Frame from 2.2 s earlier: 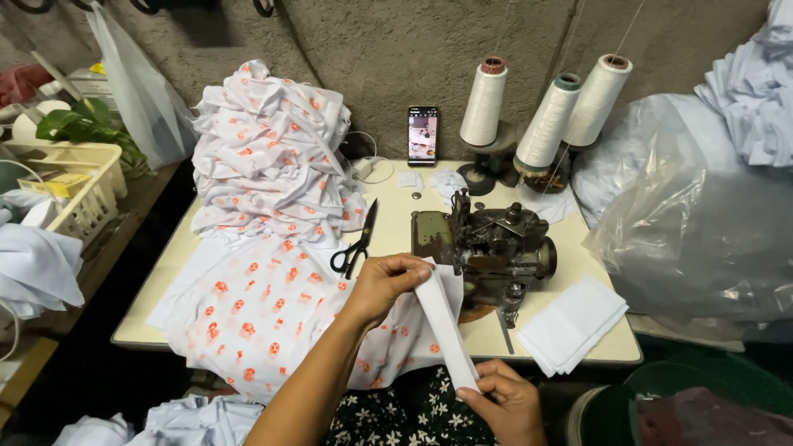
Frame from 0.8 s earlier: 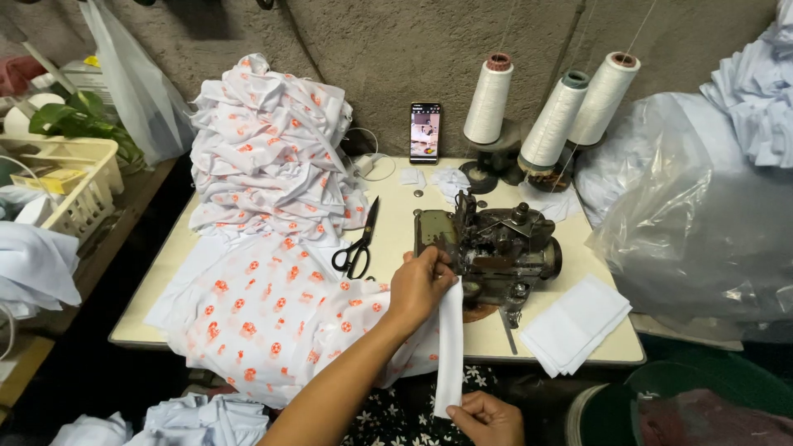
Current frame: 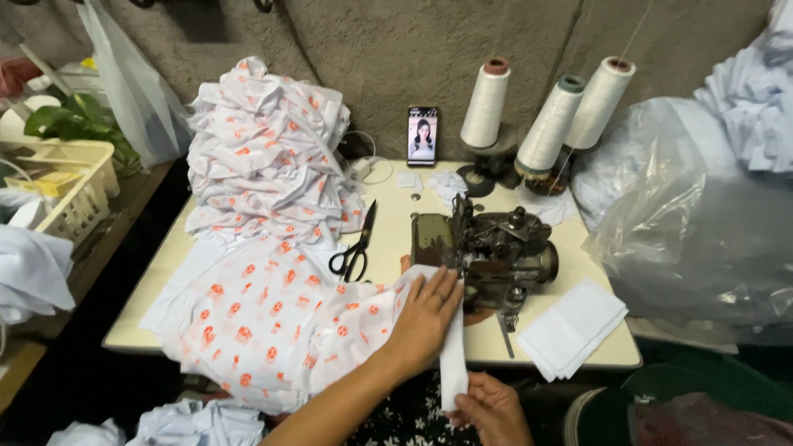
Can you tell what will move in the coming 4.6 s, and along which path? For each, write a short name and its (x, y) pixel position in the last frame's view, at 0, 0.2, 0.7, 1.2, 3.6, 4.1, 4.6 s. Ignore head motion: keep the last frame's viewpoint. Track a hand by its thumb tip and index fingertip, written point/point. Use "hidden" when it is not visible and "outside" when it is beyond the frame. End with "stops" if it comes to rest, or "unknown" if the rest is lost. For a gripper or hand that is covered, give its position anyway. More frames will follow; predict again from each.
white garment piece with orange print: (369, 322) (377, 315) (382, 302) (386, 299) (375, 289) (374, 315) (322, 403)
folded white fabric strip: (452, 347) (454, 345) (449, 322) (450, 307) (430, 244) (467, 293) (461, 348)
left hand: (450, 310)/(463, 283) (449, 323)/(465, 303) (436, 325)/(464, 295) (439, 314)/(465, 292) (441, 261)/(438, 246) (462, 314)/(472, 297) (460, 349)/(458, 339)
right hand: (457, 397)/(453, 382) (455, 393)/(454, 375) (475, 322)/(464, 309) (476, 318)/(466, 307) unknown

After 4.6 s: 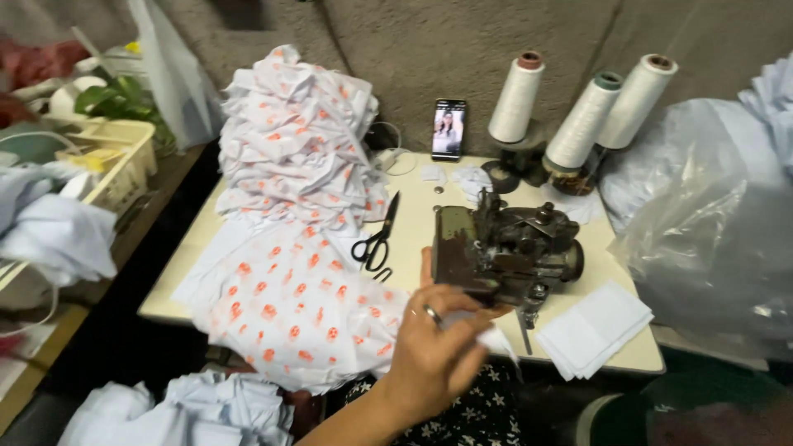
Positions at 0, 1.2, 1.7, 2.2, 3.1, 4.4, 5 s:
white garment piece with orange print: (390, 341) (443, 402) (468, 401) (539, 346) (445, 351) (426, 340) (444, 364)
folded white fabric strip: (483, 334) (462, 369) (485, 366) (531, 329) hidden hidden hidden
left hand: (482, 335)/(481, 326) (398, 349)/(411, 340) (389, 348)/(404, 341) outside/(519, 439) (486, 282)/(487, 269) (451, 253)/(454, 249) (465, 295)/(468, 271)
right hand: (757, 321)/(680, 315) (502, 371)/(488, 344) (557, 388)/(547, 366) (540, 293)/(537, 284) (457, 344)/(468, 351) (440, 386)/(443, 383) (454, 408)/(451, 407)

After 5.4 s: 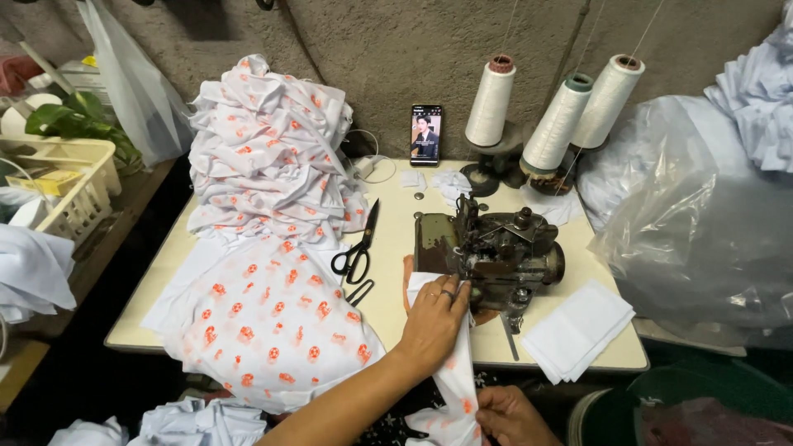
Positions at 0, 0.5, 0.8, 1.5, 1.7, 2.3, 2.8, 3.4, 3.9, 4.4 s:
white garment piece with orange print: (454, 372) (453, 370) (450, 361) (444, 346) (441, 340) (446, 299) (458, 331) (456, 328) (454, 325) (442, 319)
left hand: (458, 306)/(467, 281) (467, 299)/(469, 282) (469, 302)/(470, 283) (467, 309)/(471, 289) (466, 306)/(464, 287) (461, 349)/(443, 339) (421, 385)/(408, 392) (511, 425)/(512, 415) (500, 427)/(508, 422) (401, 290)/(391, 304)
right hand: (477, 412)/(467, 414) (473, 403)/(470, 406) (469, 382)/(468, 388) (468, 334)/(468, 336) (470, 324)/(466, 323) (475, 366)/(464, 360) (527, 400)/(531, 401) (517, 421)/(518, 405) (515, 418)/(518, 407) (513, 411)/(524, 382)

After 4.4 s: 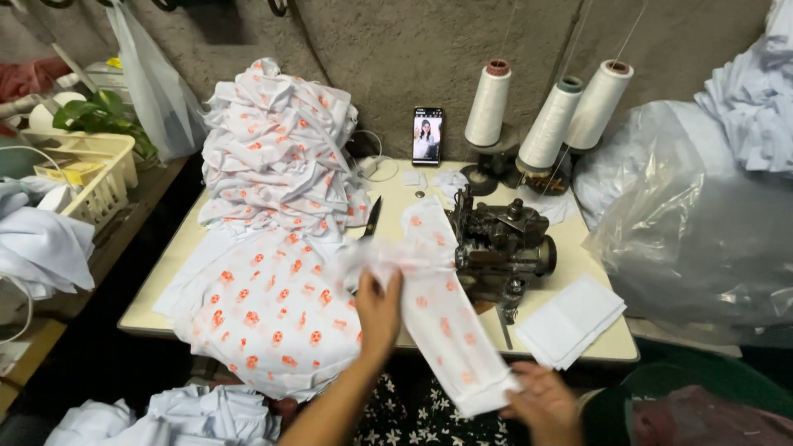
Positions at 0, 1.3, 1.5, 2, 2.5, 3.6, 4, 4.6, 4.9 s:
white garment piece with orange print: (436, 304) (454, 294) (454, 299) (437, 271) (429, 256) (433, 253) (429, 246) (437, 334) (458, 330)
left hand: (398, 275)/(388, 287) (472, 292)/(467, 272) (469, 288)/(464, 269) (463, 291)/(466, 277) (461, 287)/(464, 271) (435, 210)/(427, 211) (408, 203)/(404, 209) (426, 338)/(416, 321) (406, 327)/(404, 305)
right hand: (503, 392)/(514, 366) (533, 404)/(532, 399) (501, 401)/(501, 398) (450, 370)/(448, 366) (451, 341)/(448, 339) (461, 296)/(459, 277) (471, 295)/(469, 276) (469, 305)/(452, 304) (484, 290)/(486, 288)

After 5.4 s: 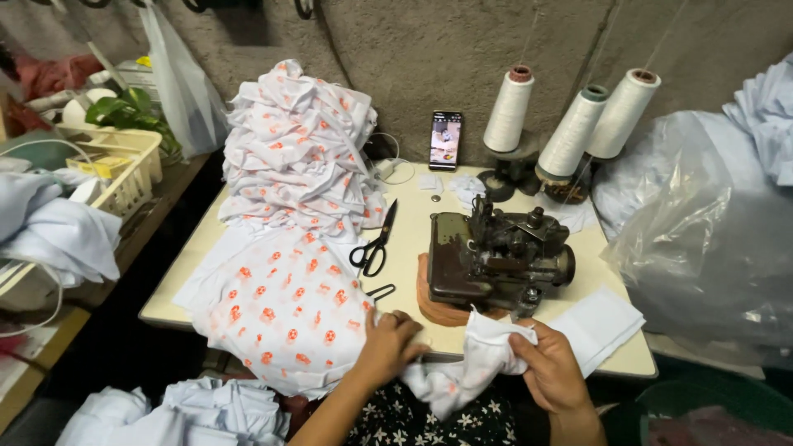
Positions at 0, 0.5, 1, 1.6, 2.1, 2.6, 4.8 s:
white garment piece with orange print: (473, 362) (496, 420) (463, 370) (457, 349) (404, 386) (352, 422) (303, 290)
left hand: (427, 348)/(421, 327) (429, 428)/(447, 417) (321, 366)/(332, 361) unknown
right hand: (512, 336)/(506, 333) (547, 426)/(534, 427) (586, 339)/(589, 324) (476, 331)/(469, 300) unknown

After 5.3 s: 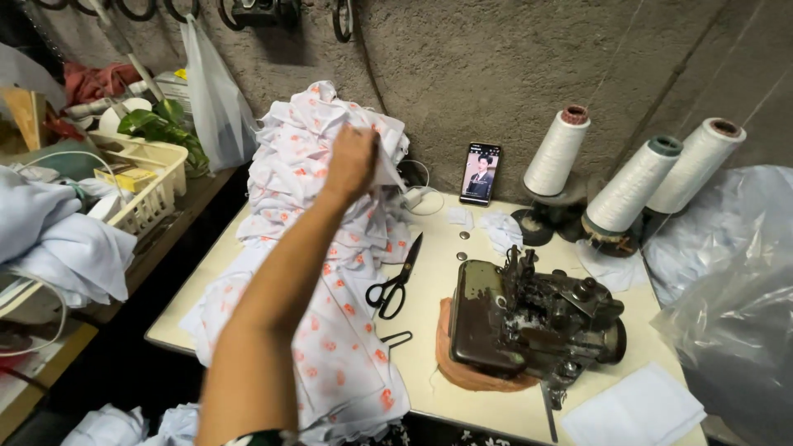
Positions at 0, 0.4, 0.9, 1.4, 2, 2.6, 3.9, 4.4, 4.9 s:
white garment piece with orange print: (372, 155) (358, 255) outside outside outside outside outside outside (440, 427)
left hand: (372, 143)/(374, 137) (300, 174)/(285, 159) outside (436, 440)/(415, 444) outside outside (476, 421)/(475, 413) (452, 425)/(456, 418) (473, 344)/(475, 331)

